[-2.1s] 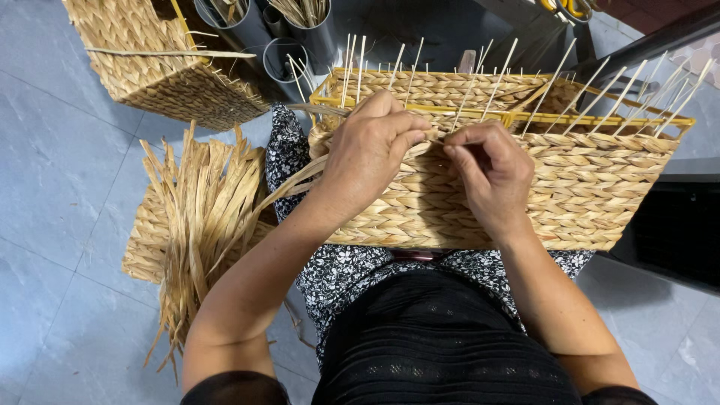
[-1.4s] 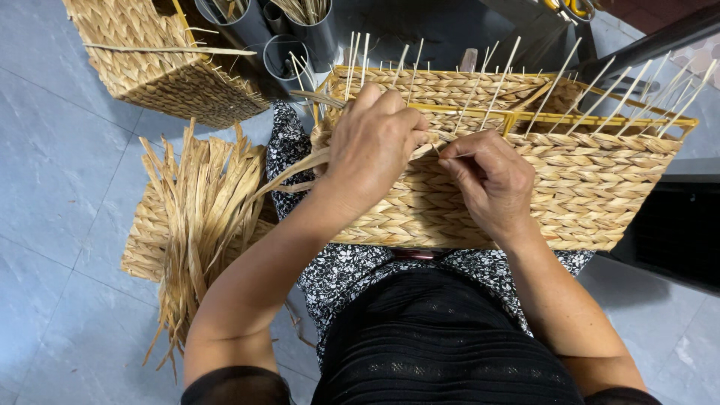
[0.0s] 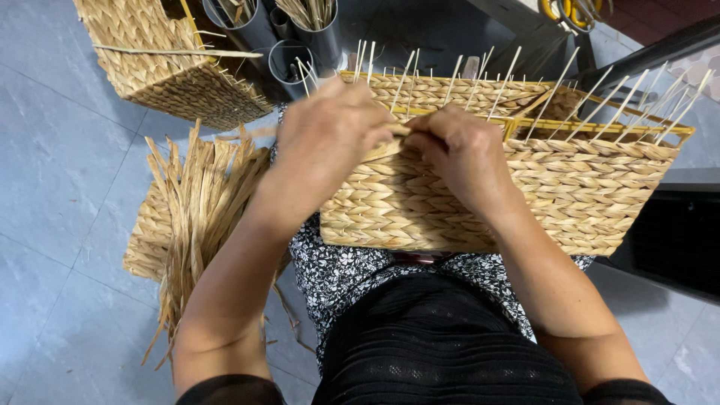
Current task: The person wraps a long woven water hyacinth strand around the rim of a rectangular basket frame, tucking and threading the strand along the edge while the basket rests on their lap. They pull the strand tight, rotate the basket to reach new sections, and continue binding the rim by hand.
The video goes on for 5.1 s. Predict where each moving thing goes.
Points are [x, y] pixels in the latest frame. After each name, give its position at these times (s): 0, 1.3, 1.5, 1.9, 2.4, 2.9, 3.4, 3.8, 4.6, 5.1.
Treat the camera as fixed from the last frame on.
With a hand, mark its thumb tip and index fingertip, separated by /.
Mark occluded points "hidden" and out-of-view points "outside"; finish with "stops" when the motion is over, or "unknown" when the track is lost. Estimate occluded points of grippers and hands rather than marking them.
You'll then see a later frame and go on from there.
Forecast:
rectangular woven basket with yellow wire rim: [499, 172] [501, 172] [501, 171] [502, 171] [505, 169] [474, 152] [490, 166] [500, 165] stops
long water hyacinth weaving strand: [380, 151] [377, 157] [376, 158] [295, 196] [298, 189] [317, 160] [192, 77] [382, 36] [361, 124] [361, 137]
left hand: [396, 133]/[391, 118] [376, 141]/[367, 136] [373, 141]/[360, 133] [383, 145]/[394, 136] [398, 146]/[403, 132] [416, 108]/[416, 93] [397, 134]/[385, 124] [390, 98]/[398, 87] [370, 133]/[350, 111] [362, 145]/[347, 132]
right hand: [410, 134]/[411, 126] [415, 128]/[413, 123] [415, 122]/[422, 119] [417, 121]/[423, 118] [421, 122]/[425, 117] [435, 115]/[433, 100] [414, 116]/[414, 112] [412, 116]/[417, 108] [400, 125]/[399, 117] [407, 116]/[409, 116]

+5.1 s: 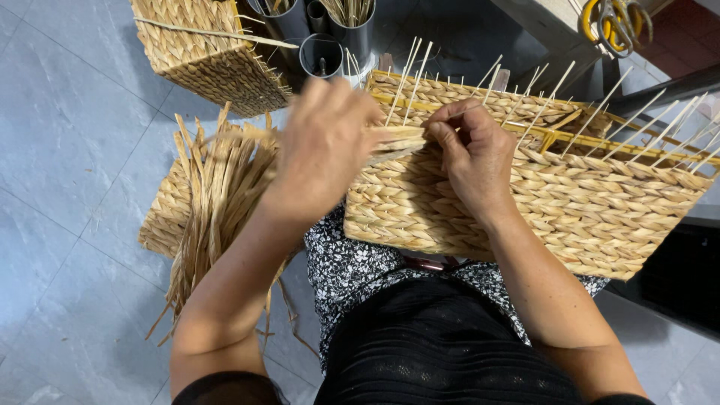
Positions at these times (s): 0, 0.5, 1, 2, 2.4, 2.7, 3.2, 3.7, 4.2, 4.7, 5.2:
long water hyacinth weaving strand: [388, 137] [293, 151] [280, 129] [287, 186] [363, 158] [301, 167] [278, 149] [296, 102] [372, 37] [355, 124] [288, 138]
left hand: [390, 145]/[376, 131] [391, 132]/[398, 120] [409, 134]/[391, 130] [384, 133]/[369, 106] [361, 137]/[353, 129] [392, 151]/[382, 138] [389, 130]/[384, 120] [383, 129]/[374, 119] [391, 92]/[392, 93] [367, 123]/[346, 101] [382, 158]/[370, 132]
right hand: [435, 122]/[437, 122] [433, 126]/[433, 117] [416, 117]/[426, 115] [408, 132]/[406, 118] [411, 118]/[419, 114] [413, 118]/[422, 119] [437, 109]/[430, 109] [392, 121]/[400, 112] [410, 110]/[416, 106] [396, 123]/[393, 115] [401, 116]/[411, 112]

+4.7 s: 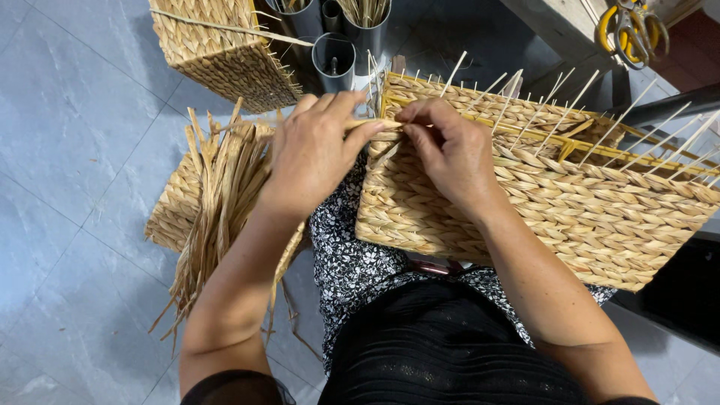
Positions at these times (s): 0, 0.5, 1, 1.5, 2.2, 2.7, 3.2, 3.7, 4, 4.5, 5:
long water hyacinth weaving strand: [366, 125] [294, 137] [366, 122] [261, 207] [318, 193] [343, 205] [334, 227] stops
dried water hyacinth strip: hidden hidden hidden hidden hidden hidden hidden hidden [219, 166] [215, 159] [284, 190]
left hand: [380, 124]/[358, 102] [392, 160]/[382, 133] [386, 128]/[369, 118] [390, 151]/[380, 150] [396, 105]/[408, 104] [369, 111]/[377, 103] [363, 100]/[365, 92] [285, 91]/[270, 70] [226, 128]/[210, 143] [217, 114]/[222, 105] [321, 95]/[326, 89]
right hand: [408, 125]/[406, 117] [413, 119]/[423, 115] [393, 127]/[394, 113] [401, 116]/[410, 109] [406, 139]/[398, 112] [487, 156]/[472, 148] [503, 172]/[488, 172] [514, 164]/[501, 165] [510, 164]/[494, 171] [506, 164]/[491, 164] [454, 136]/[455, 130]

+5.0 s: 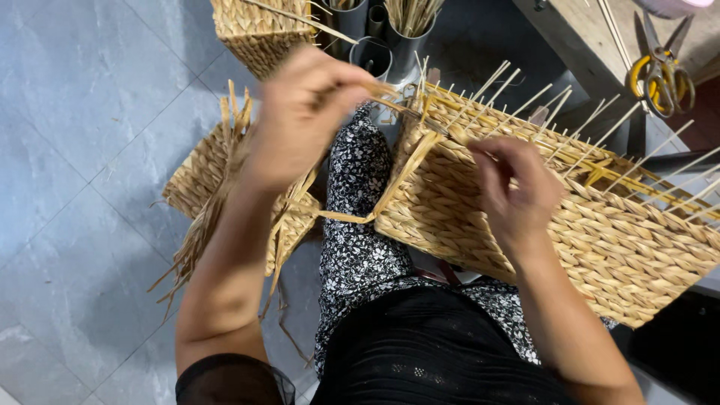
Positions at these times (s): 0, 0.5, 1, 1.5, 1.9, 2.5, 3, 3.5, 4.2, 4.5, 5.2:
rectangular woven basket with yellow wire rim: [551, 214] [550, 215] [550, 214] [551, 214] [550, 212] [548, 213] [541, 216] [550, 250] [474, 223] [476, 230] [483, 232]
long water hyacinth weaving strand: [369, 218] [371, 217] [368, 213] [367, 213] [373, 198] [407, 116] [365, 144] [401, 160] outside outside [622, 390]
dried water hyacinth strip: [309, 174] [294, 163] [294, 159] [298, 158] [389, 117] [387, 111] [385, 111] [383, 112] [471, 357] [472, 336] [462, 343]
left hand: [363, 89]/[369, 84] [407, 120]/[404, 114] [412, 118]/[407, 109] [421, 122]/[420, 120] [416, 159]/[390, 149] [413, 126]/[411, 119] [391, 130]/[396, 133] [365, 70]/[368, 64] [342, 198]/[332, 157] [358, 207]/[345, 164] [491, 309]/[488, 308]
right hand: [479, 152]/[482, 147] [440, 129]/[448, 119] [439, 129]/[451, 120] [441, 128]/[451, 117] [442, 135]/[444, 122] [443, 135]/[442, 124] [387, 118]/[400, 117] [439, 141]/[453, 139] [625, 306]/[629, 310] [600, 307]/[625, 295] [595, 315]/[623, 312]

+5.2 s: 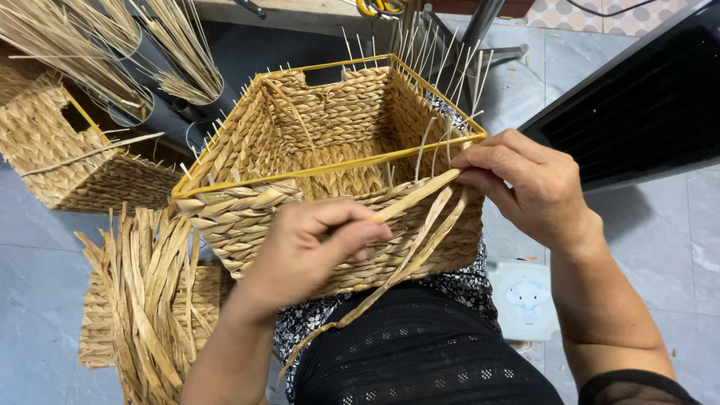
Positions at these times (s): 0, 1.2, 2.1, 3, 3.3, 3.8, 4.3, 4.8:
long water hyacinth weaving strand: [405, 202] [330, 211] [290, 250] [375, 269] [374, 254] [306, 231] [315, 237] [261, 259]
dried water hyacinth strip: [394, 277] [431, 245] [445, 178] [285, 258] [290, 280] [422, 208] [313, 272] [305, 270]
left hand: [380, 232]/[390, 234] [399, 198]/[390, 186] [419, 193]/[422, 181] [457, 175]/[451, 163] [457, 210]/[457, 194] [398, 192]/[401, 174] [436, 207]/[443, 161] [404, 196]/[409, 181]
right hand: [462, 173]/[467, 154] [467, 165]/[462, 161] [476, 179]/[477, 153] [470, 161]/[473, 150] [464, 161]/[466, 150] [455, 165]/[458, 156] [459, 152]/[469, 147] [440, 190]/[437, 162]

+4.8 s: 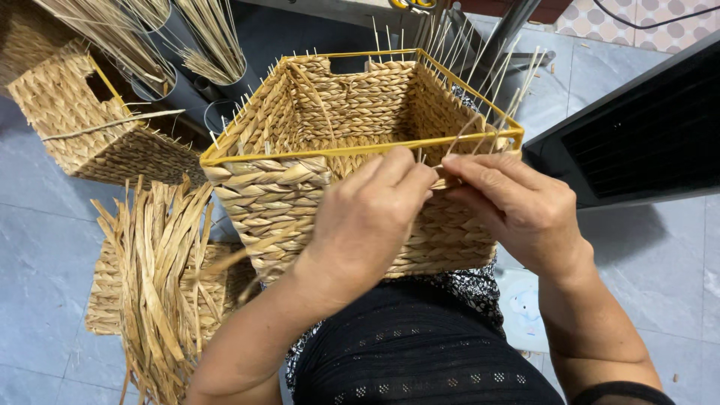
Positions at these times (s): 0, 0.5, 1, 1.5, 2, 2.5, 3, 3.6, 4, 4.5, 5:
long water hyacinth weaving strand: [270, 242] [280, 164] [259, 247] [286, 241] [277, 208] [277, 204] [305, 187] [332, 140] [314, 205] [463, 272] [470, 278]
dried water hyacinth strip: [312, 257] [303, 255] [433, 218] [430, 220] [438, 213] [355, 205] [260, 197] [416, 201] [259, 277] [263, 295] hidden
left hand: [419, 192]/[426, 176] [438, 198]/[430, 174] [442, 173]/[441, 164] [429, 183]/[434, 162] [423, 211]/[396, 184] [422, 190]/[412, 176] [418, 202]/[411, 176] [414, 155]/[402, 131] [447, 165]/[450, 146] [416, 162]/[414, 155] [420, 156]/[420, 155]
right hand: [455, 189]/[455, 160] [466, 164]/[469, 157] [469, 159]/[473, 151] [457, 163]/[450, 149] [457, 156]/[462, 150] [451, 186]/[451, 162] [444, 161]/[450, 144] [468, 167]/[451, 145] [455, 173]/[453, 147] [442, 153]/[453, 142] [445, 153]/[453, 143]

